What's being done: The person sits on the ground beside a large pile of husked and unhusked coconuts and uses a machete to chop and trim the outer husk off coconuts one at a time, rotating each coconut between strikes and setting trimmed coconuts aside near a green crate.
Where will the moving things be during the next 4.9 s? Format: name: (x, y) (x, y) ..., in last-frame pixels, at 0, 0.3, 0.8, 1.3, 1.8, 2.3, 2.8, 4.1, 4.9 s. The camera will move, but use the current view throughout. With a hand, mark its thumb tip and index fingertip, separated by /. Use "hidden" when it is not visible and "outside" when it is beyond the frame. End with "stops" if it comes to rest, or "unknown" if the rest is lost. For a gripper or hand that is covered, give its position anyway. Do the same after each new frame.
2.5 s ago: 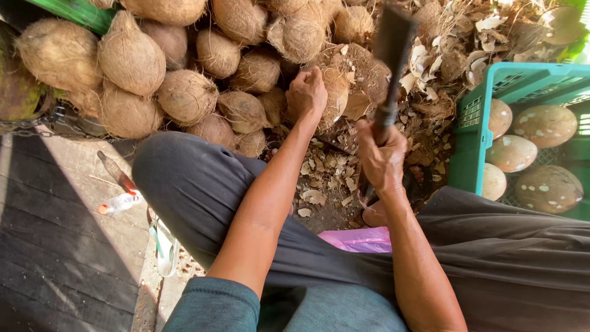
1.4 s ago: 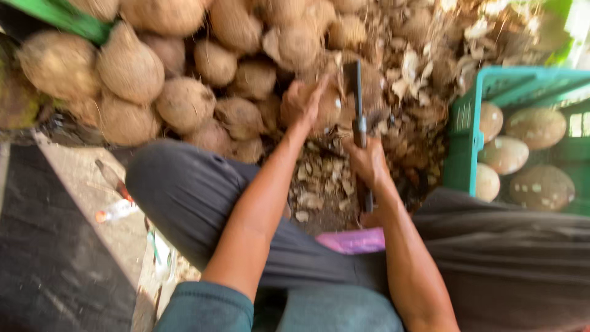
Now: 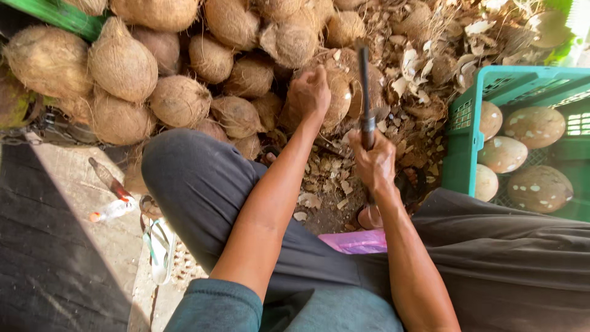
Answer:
wooden-handled machete: (368, 124) (368, 124) (368, 125) (356, 122) (382, 112) (375, 121) (363, 124) (349, 124) (353, 130)
partly shelled coconut: (328, 99) (325, 100) (323, 99) (320, 103) (325, 103) (325, 105) (315, 105) stops
left hand: (320, 67)/(321, 85) (321, 69)/(319, 83) (315, 70)/(314, 85) (313, 70)/(315, 86) (319, 76)/(318, 87) (323, 78)/(318, 85) (309, 77)/(297, 86) (313, 74)/(306, 83) (314, 83)/(307, 79)
right hand: (354, 135)/(359, 149) (352, 138)/(357, 149) (349, 133)/(354, 147) (345, 140)/(352, 153) (366, 128)/(370, 140) (355, 132)/(362, 148) (348, 140)/(353, 144) (343, 134)/(347, 146) (341, 146)/(345, 153)

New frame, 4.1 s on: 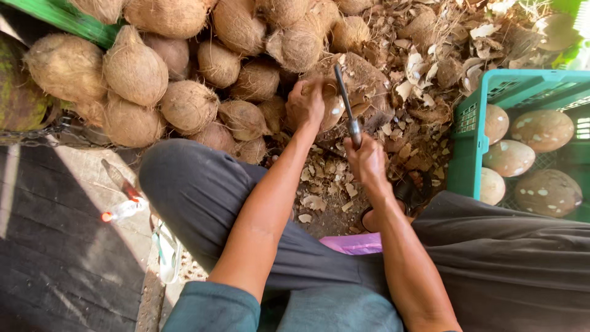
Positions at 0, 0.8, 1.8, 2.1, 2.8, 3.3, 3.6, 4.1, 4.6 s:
wooden-handled machete: (354, 126) (359, 132) (381, 124) (383, 118) (370, 124) (365, 124) (367, 124) (396, 110) (382, 117)
left hand: (318, 78)/(312, 86) (320, 86)/(312, 82) (324, 73)/(319, 86) (324, 74)/(314, 84) (321, 81)/(308, 81) (331, 97)/(314, 80) (316, 76)/(309, 88) stops
right hand: (348, 136)/(352, 148) (346, 149)/(350, 156) (358, 132)/(362, 144) (356, 131)/(360, 145) (355, 141)/(360, 149) (347, 144)/(351, 151) (351, 140)/(354, 148) (361, 128)/(362, 142) (352, 130)/(357, 143)

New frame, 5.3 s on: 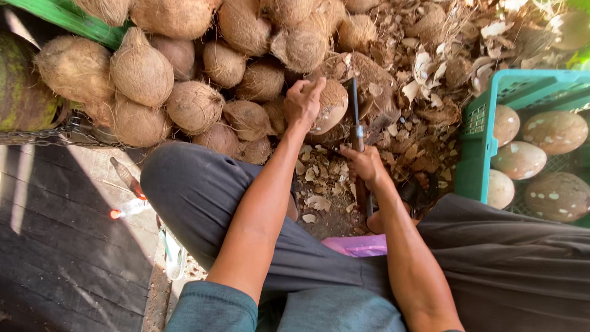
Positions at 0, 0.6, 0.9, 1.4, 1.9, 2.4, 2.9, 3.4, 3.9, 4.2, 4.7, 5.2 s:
wooden-handled machete: (358, 131) (368, 128) (363, 133) (361, 130) (372, 123) (383, 120) (379, 119) (366, 133) (370, 130) (358, 129) (361, 126) (388, 110)
left hand: (321, 77)/(315, 91) (316, 71)/(318, 88) (320, 71)/(322, 89) (320, 70)/(321, 90) (322, 71)/(321, 86) (322, 73)/(319, 83) (323, 73)/(321, 83) (327, 72)/(323, 87) (326, 71)/(322, 90) (324, 72)/(321, 88) (327, 77)/(320, 89) (333, 94)/(322, 77)
right hand: (345, 149)/(349, 157) (353, 144)/(356, 153) (350, 144)/(354, 154) (349, 144)/(358, 159) (358, 134)/(364, 149) (362, 133)/(367, 152) (358, 132)/(364, 148) (352, 137)/(356, 151) (353, 138)/(360, 154) (350, 139)/(355, 153) (349, 140)/(358, 151) (370, 128)/(377, 131)

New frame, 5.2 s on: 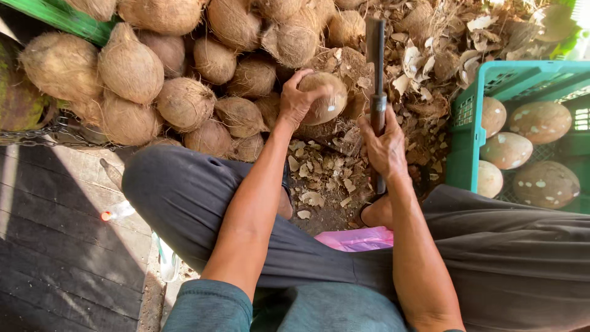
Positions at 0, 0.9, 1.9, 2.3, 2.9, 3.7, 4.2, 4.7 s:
wooden-handled machete: (379, 104) (371, 114) (354, 121) (365, 119) (362, 119) (362, 118) (411, 105) (354, 125)
partly shelled coconut: (321, 98) (322, 98) (321, 99) (321, 97) (319, 98) (314, 99) (314, 100) (306, 99)
left hand: (325, 90)/(313, 73) (314, 69)/(309, 77) (312, 69)/(312, 77) (312, 68)/(311, 73) (312, 71)/(309, 77) (305, 75)/(295, 82) (319, 81)/(303, 79) (301, 83)/(295, 79)
right hand: (362, 122)/(369, 125) (349, 128)/(357, 145) (344, 133)/(355, 149) (352, 132)/(359, 145) (351, 129)/(356, 143) (347, 135)/(352, 143) (395, 119)/(400, 120) (351, 142)/(356, 146)

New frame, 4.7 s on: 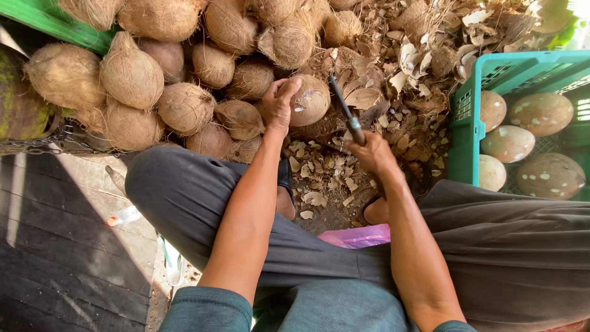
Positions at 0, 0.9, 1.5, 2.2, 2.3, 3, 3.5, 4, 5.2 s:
wooden-handled machete: (354, 124) (382, 108) (359, 124) (352, 123) (371, 122) (352, 124) (370, 124) (352, 126) (363, 122)
partly shelled coconut: (305, 100) (323, 99) (325, 99) (322, 100) (324, 100) (320, 99) (324, 101) (321, 99) (325, 102)
left hand: (300, 84)/(294, 81) (312, 68)/(312, 82) (314, 70)/(316, 83) (312, 71)/(313, 88) (313, 71)/(315, 87) (314, 68)/(314, 87) (315, 68)/(318, 86) (310, 68)/(313, 87) (321, 76)/(320, 84)
right hand: (352, 141)/(357, 145) (359, 128)/(363, 139) (348, 132)/(351, 142) (350, 131)/(356, 145) (358, 136)/(363, 147) (351, 134)/(354, 145) (355, 134)/(362, 148) (344, 136)/(352, 150) (350, 137)/(357, 147)

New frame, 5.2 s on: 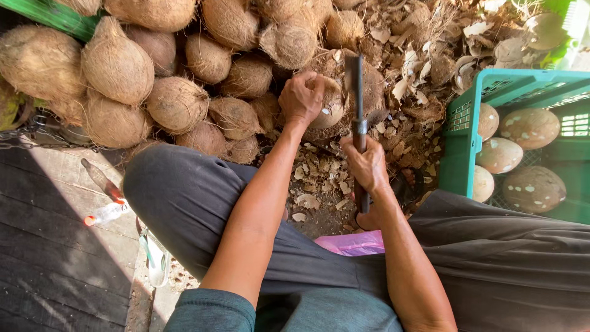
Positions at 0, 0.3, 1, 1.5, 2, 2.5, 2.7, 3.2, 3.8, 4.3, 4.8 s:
wooden-handled machete: (360, 126) (354, 131) (354, 130) (369, 119) (373, 116) (359, 124) (375, 122) (351, 134) (352, 130) (357, 135) (354, 132)
left hand: (319, 75)/(317, 84) (318, 77)/(318, 84) (320, 86)/(314, 81) (322, 85)/(309, 76) (313, 77)/(307, 78) (312, 82)/(304, 81) (316, 84)/(306, 82) (306, 78)/(301, 82) (310, 79)/(300, 85) (308, 82)/(304, 79) (321, 83)/(297, 73)
right hand: (346, 141)/(352, 151) (343, 149)/(349, 159) (344, 144)/(351, 156) (357, 138)/(362, 138) (356, 129)/(364, 143) (346, 142)/(354, 154) (352, 135)/(358, 146) (343, 150)/(347, 158) (345, 142)/(346, 153) (350, 152)/(358, 159) (341, 149)/(350, 157)

